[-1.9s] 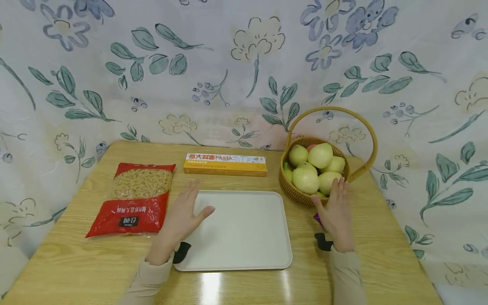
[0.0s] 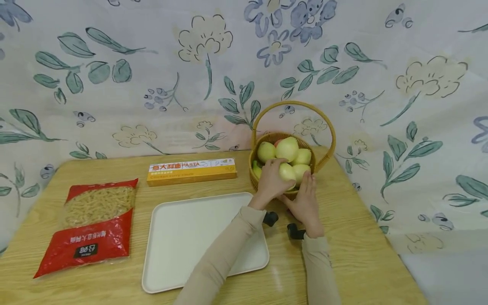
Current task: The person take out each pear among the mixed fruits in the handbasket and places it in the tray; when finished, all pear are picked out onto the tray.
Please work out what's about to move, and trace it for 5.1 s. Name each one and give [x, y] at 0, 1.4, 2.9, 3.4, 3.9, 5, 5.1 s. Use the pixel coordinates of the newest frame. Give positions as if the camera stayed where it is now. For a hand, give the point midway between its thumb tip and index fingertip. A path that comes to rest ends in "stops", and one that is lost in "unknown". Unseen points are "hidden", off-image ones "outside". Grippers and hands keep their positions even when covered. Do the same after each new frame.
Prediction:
yellow-green pear: [283, 176] [243, 196] hidden hidden [244, 199] stops
left hand: [286, 169] [245, 195] [272, 155] [279, 162] [275, 164] [276, 157] [275, 156]

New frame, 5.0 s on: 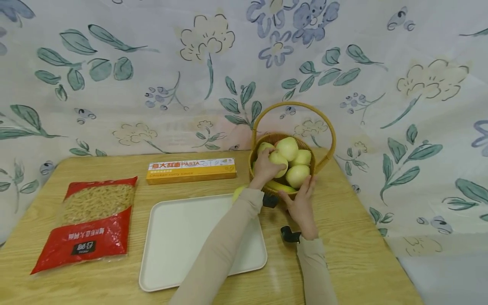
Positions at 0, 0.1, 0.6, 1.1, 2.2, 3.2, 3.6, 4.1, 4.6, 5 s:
yellow-green pear: [277, 164] [276, 164] [267, 163] [248, 167] [217, 193] [221, 202] stops
left hand: [276, 158] [275, 157] [266, 156] [248, 160] [215, 186] [219, 198] [220, 181] [241, 161] [264, 148] [273, 151]

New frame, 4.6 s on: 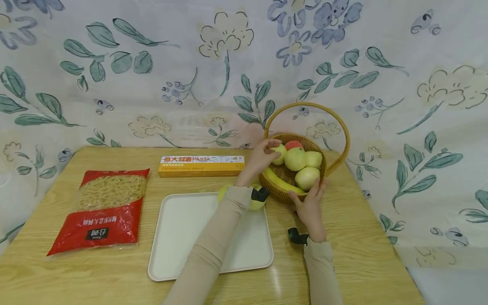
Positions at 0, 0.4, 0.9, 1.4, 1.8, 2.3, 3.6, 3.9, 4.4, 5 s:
yellow-green pear: [295, 158] [295, 158] [295, 158] [296, 158] [297, 158] [295, 158] [255, 164] [237, 166] [204, 178] [203, 197]
left hand: [276, 148] [285, 151] [289, 148] [297, 150] [299, 153] [299, 152] [256, 157] [236, 158] [203, 169] [201, 187]

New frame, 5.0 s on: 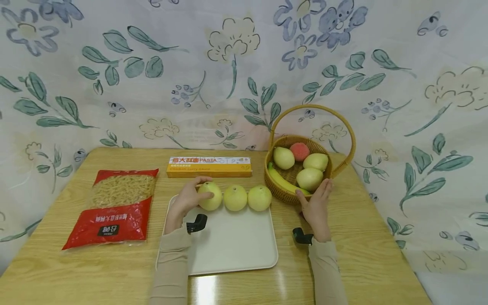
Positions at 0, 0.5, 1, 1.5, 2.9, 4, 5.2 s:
yellow-green pear: [310, 179] [310, 179] [310, 179] [310, 179] [310, 179] [309, 178] [282, 165]
left hand: [208, 187] [212, 188] [213, 176] [241, 153] [305, 164] [310, 175] [277, 160]

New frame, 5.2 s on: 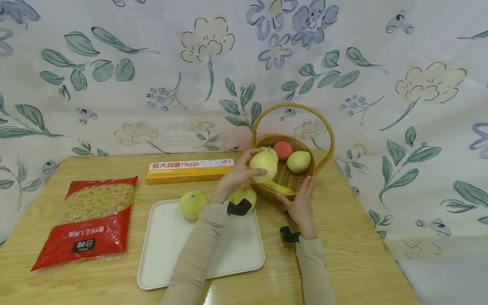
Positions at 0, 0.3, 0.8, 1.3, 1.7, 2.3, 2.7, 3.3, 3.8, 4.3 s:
yellow-green pear: [263, 166] [238, 166] [184, 180] [166, 198] [164, 201] [164, 206] stops
left hand: [259, 161] [235, 161] [180, 175] [162, 193] [158, 196] [161, 200] [164, 194] [190, 170] [241, 149] [261, 145]

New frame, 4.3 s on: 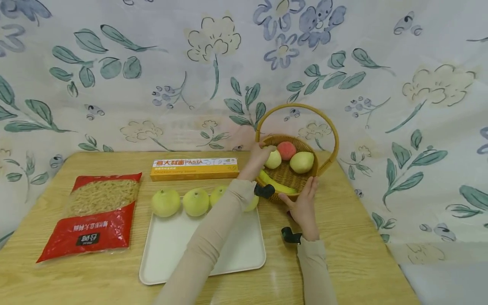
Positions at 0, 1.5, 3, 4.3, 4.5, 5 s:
yellow-green pear: [271, 158] [278, 162] [273, 188] [252, 220] stops
left hand: [265, 145] [272, 153] [271, 182] [249, 227] [248, 226] [261, 211]

